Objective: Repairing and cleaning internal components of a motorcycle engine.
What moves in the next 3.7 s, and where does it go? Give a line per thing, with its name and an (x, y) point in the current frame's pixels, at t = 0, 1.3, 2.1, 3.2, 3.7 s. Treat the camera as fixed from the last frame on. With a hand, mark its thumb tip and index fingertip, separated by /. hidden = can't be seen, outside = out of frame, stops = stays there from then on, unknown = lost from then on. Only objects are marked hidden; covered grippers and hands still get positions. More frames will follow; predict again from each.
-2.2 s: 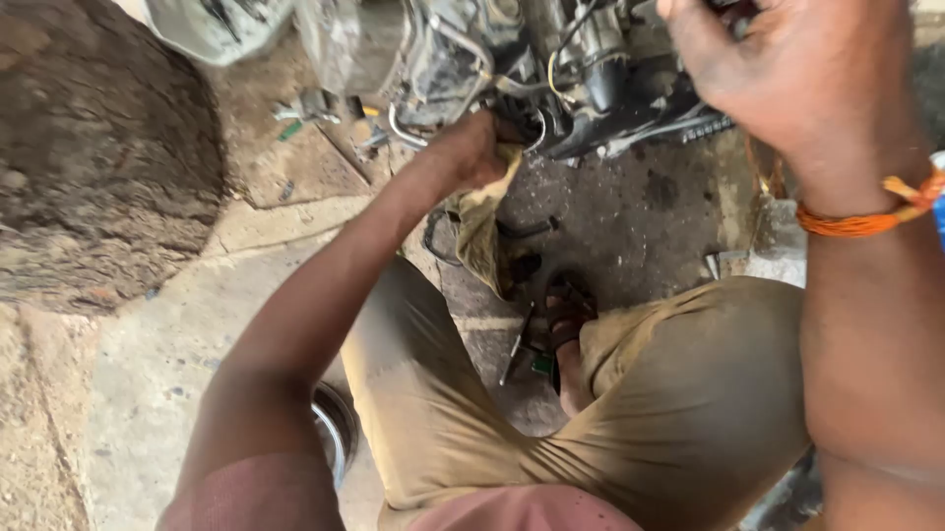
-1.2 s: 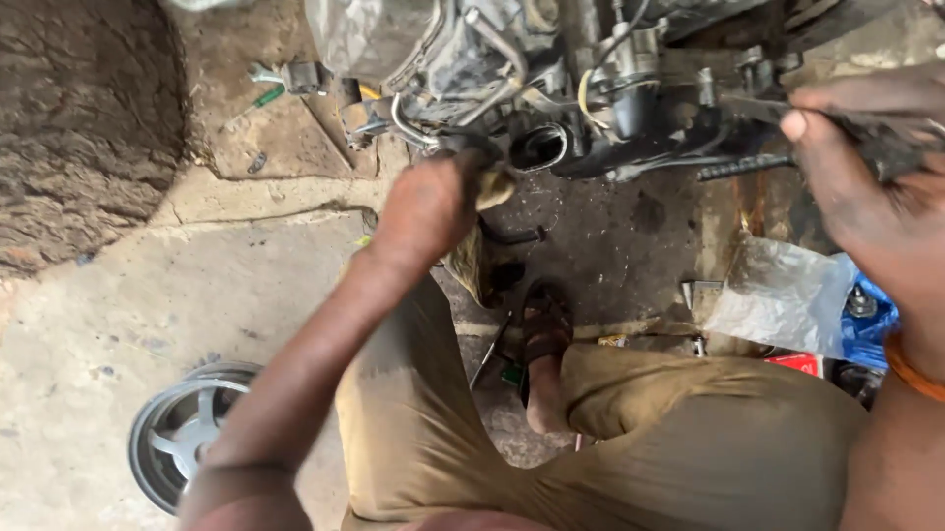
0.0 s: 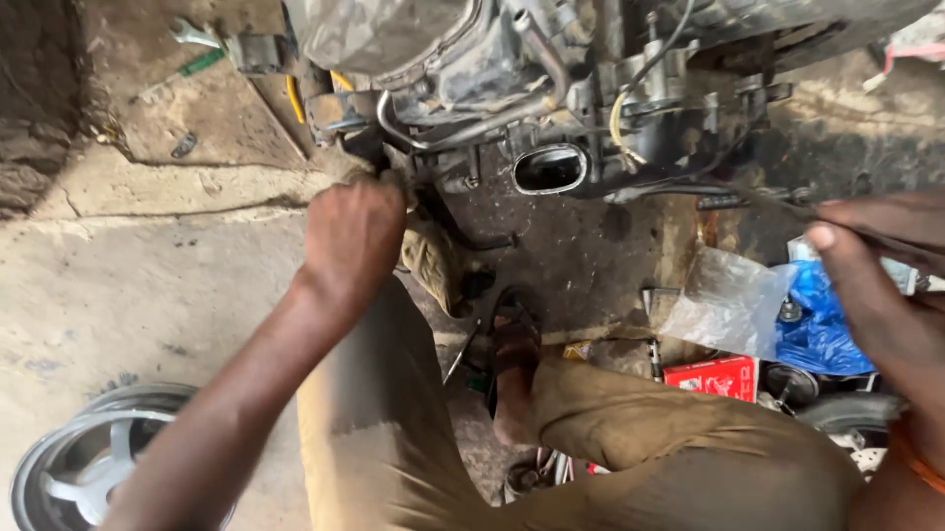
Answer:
dirty khaki rag: (418, 243) (444, 279) (421, 237) (440, 241) (428, 276)
flat metal scraper blade: (827, 224) (754, 270) (716, 211) (759, 191) (747, 184)
left hand: (393, 208)/(384, 209) (447, 238)/(440, 231) (530, 214)/(537, 214) (540, 241)/(535, 216) (517, 174)/(525, 166)
right hand: (819, 227)/(831, 221) (747, 284)/(754, 270) (695, 188)/(703, 195) (731, 167)/(743, 179) (744, 172)/(738, 174)

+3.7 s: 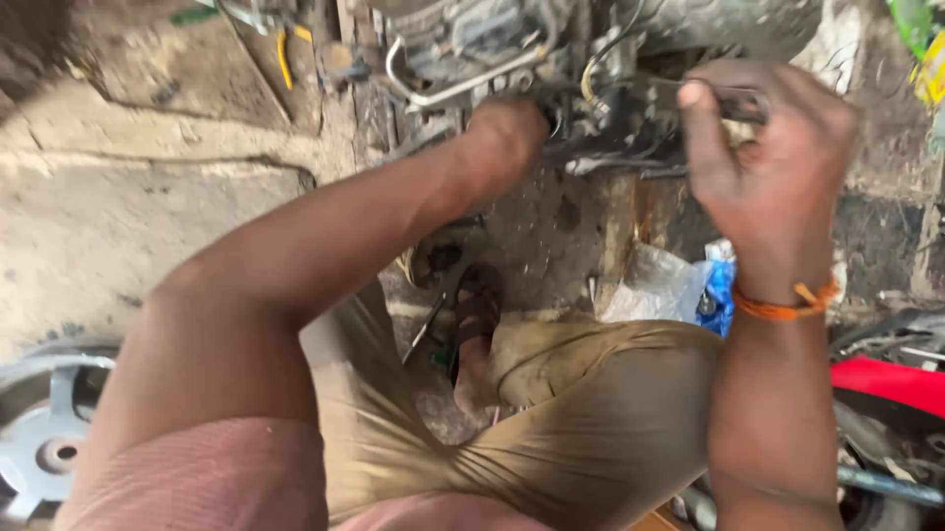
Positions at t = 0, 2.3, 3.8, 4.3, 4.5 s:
dirty khaki rag: (425, 254) (451, 179) (441, 224) (442, 225) (434, 216)
flat metal scraper blade: (709, 97) (779, 34) (742, 113) (766, 117) (771, 91)
left hand: (511, 160)/(517, 154) (441, 146)/(492, 104) (517, 202)/(526, 145) (488, 156)/(490, 153) (488, 154)/(479, 152)
right hand: (706, 87)/(701, 91) (850, 66)/(843, 65) (733, 113)/(727, 104) (750, 113)/(751, 112) (754, 90)/(753, 90)

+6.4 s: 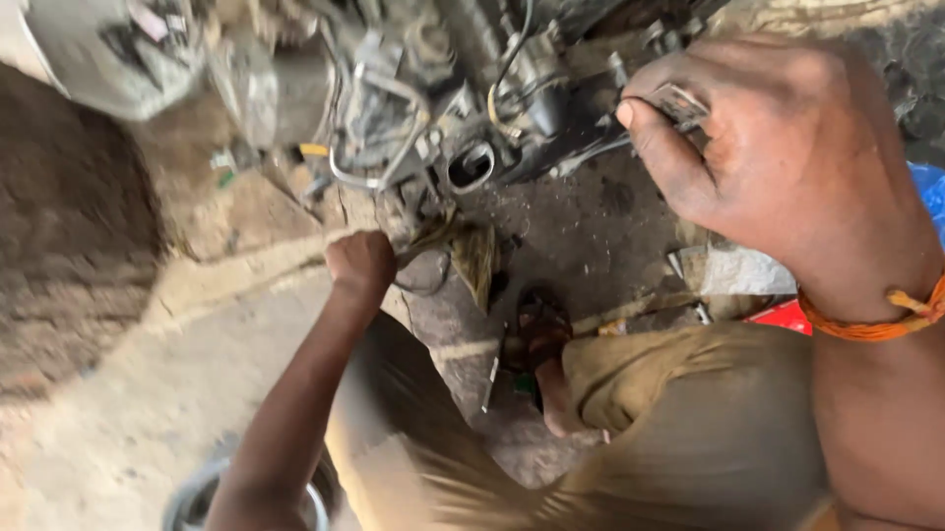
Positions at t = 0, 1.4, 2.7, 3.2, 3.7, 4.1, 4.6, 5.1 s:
dirty khaki rag: (458, 248) (462, 237) (452, 192) (470, 200) (453, 239) (446, 232) (435, 258) (455, 192)
flat metal scraper blade: (672, 106) (608, 67) (631, 74) (637, 68) (625, 88) (643, 90) (651, 74) (649, 117)
left hand: (390, 259)/(376, 256) (473, 156)/(460, 180) (459, 197)/(444, 167) (488, 188)/(452, 189) (488, 179)/(486, 188) (473, 183)/(452, 158) (423, 172)/(413, 190) (467, 183)/(468, 188)
right hand: (631, 107)/(648, 100) (587, 85)/(602, 82) (605, 88)/(618, 89) (620, 83)/(632, 87) (591, 97)/(604, 89) (618, 102)/(635, 99) (628, 95)/(641, 91) (616, 125)/(626, 110)

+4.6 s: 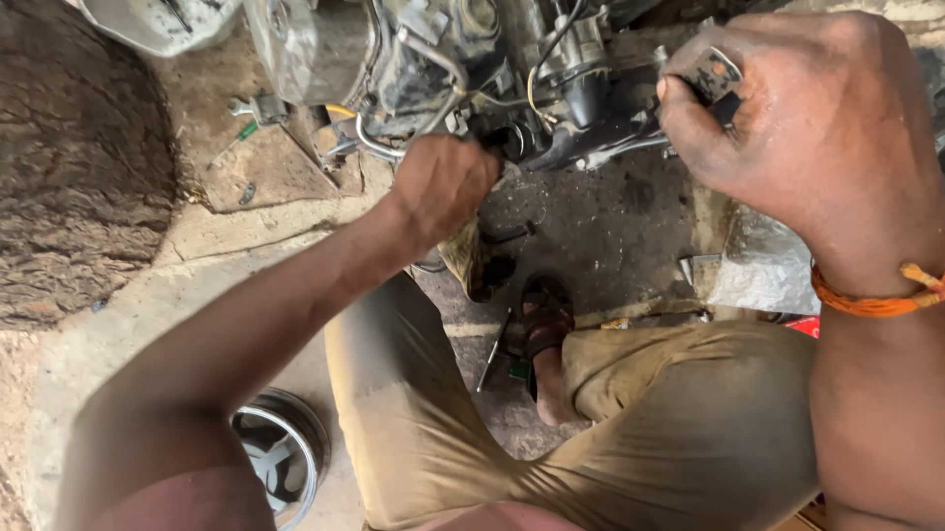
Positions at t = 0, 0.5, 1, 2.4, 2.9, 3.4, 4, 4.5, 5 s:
dirty khaki rag: (467, 243) (496, 177) (478, 191) (518, 286) (567, 262) (343, 254) (418, 225) stops
flat metal scraper blade: (706, 66) (701, 107) (693, 104) (739, 135) (609, 218) (788, 164) (795, 81) (671, 58) (684, 32)
left hand: (460, 161)/(448, 178) (504, 172)/(505, 177) (479, 187)/(485, 140) (546, 263)/(543, 240) (564, 294)/(548, 223) (402, 249)/(395, 230) outside outside outside
right hand: (681, 86)/(694, 83) (666, 115)/(677, 101) (656, 110)/(667, 102) (712, 152)/(728, 156) (599, 227)/(628, 241) (771, 164)/(779, 158) (786, 73)/(799, 71) (631, 67)/(637, 82) (638, 47)/(650, 65)

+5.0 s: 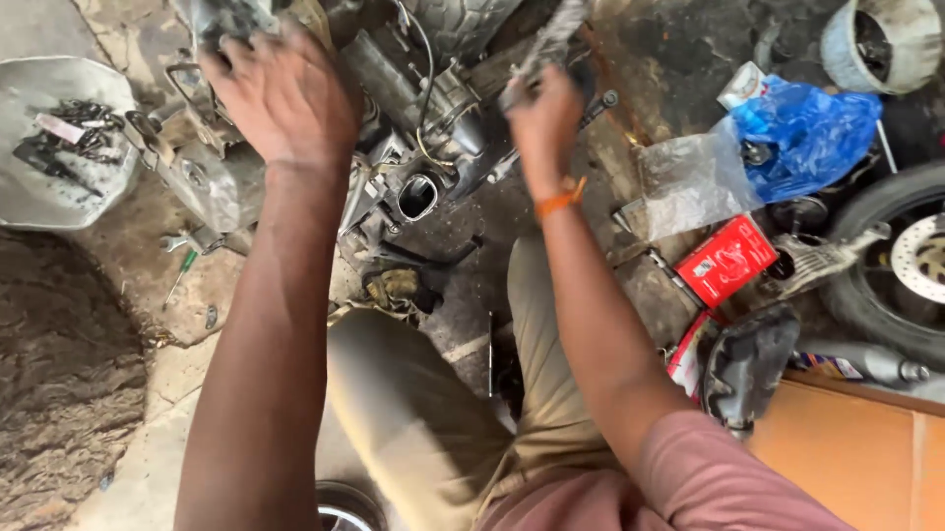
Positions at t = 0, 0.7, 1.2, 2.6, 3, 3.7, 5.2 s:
flat metal scraper blade: (546, 47) (590, 59) (582, 64) (562, 39) (557, 48) (578, 41) (550, 30)
left hand: (307, 70)/(279, 8) (271, 47)/(270, 52) (244, 97)/(252, 86) (254, 97)/(258, 78) (268, 95)/(269, 72) (253, 100)/(257, 72) (251, 88)/(263, 83)
right hand: (515, 75)/(531, 84) (574, 75)/(572, 79) (559, 83)/(559, 90) (543, 61)/(554, 78) (537, 62)/(536, 71) (540, 64)/(537, 70) (522, 63)/(526, 79)

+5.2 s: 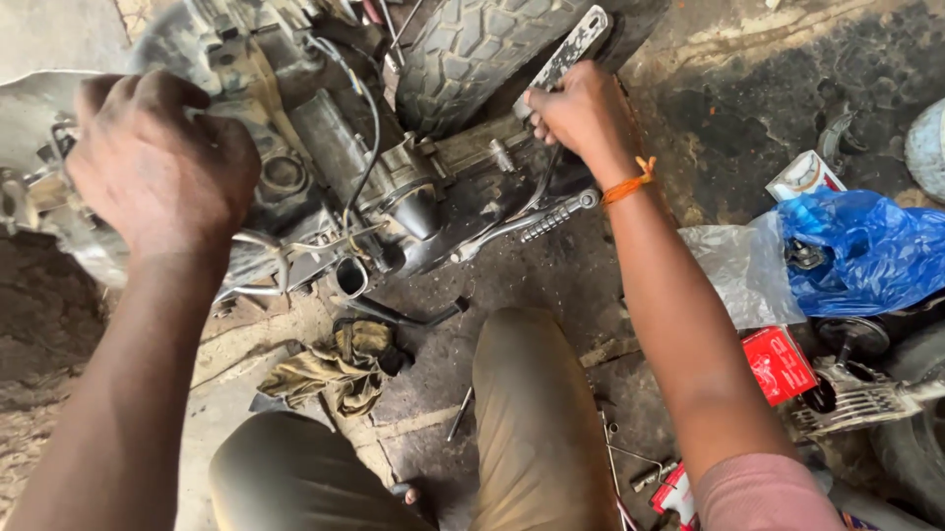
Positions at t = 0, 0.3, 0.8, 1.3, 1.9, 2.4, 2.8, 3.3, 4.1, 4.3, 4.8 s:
flat metal scraper blade: (563, 60) (535, 72) (527, 63) (542, 54) (491, 98) (492, 100) (522, 66) (554, 47) (645, 81) (638, 94) (652, 91)
left hand: (175, 134)/(196, 124) (190, 136)/(201, 130) (212, 150)/(191, 132) (221, 154)/(182, 106) (220, 145)/(185, 110) (226, 139)/(187, 102) (228, 101)/(184, 109) (191, 125)/(193, 120) (206, 127)/(182, 98) (213, 125)/(196, 92) (218, 131)/(189, 101)
right hand: (525, 96)/(529, 114) (508, 102)/(519, 125) (482, 106)/(502, 117) (497, 97)/(512, 114) (471, 121)/(490, 140) (464, 129)/(488, 146) (483, 114)/(500, 129) (519, 97)/(537, 113) (593, 103)/(599, 100) (599, 110)/(604, 111) (606, 106)/(604, 108)

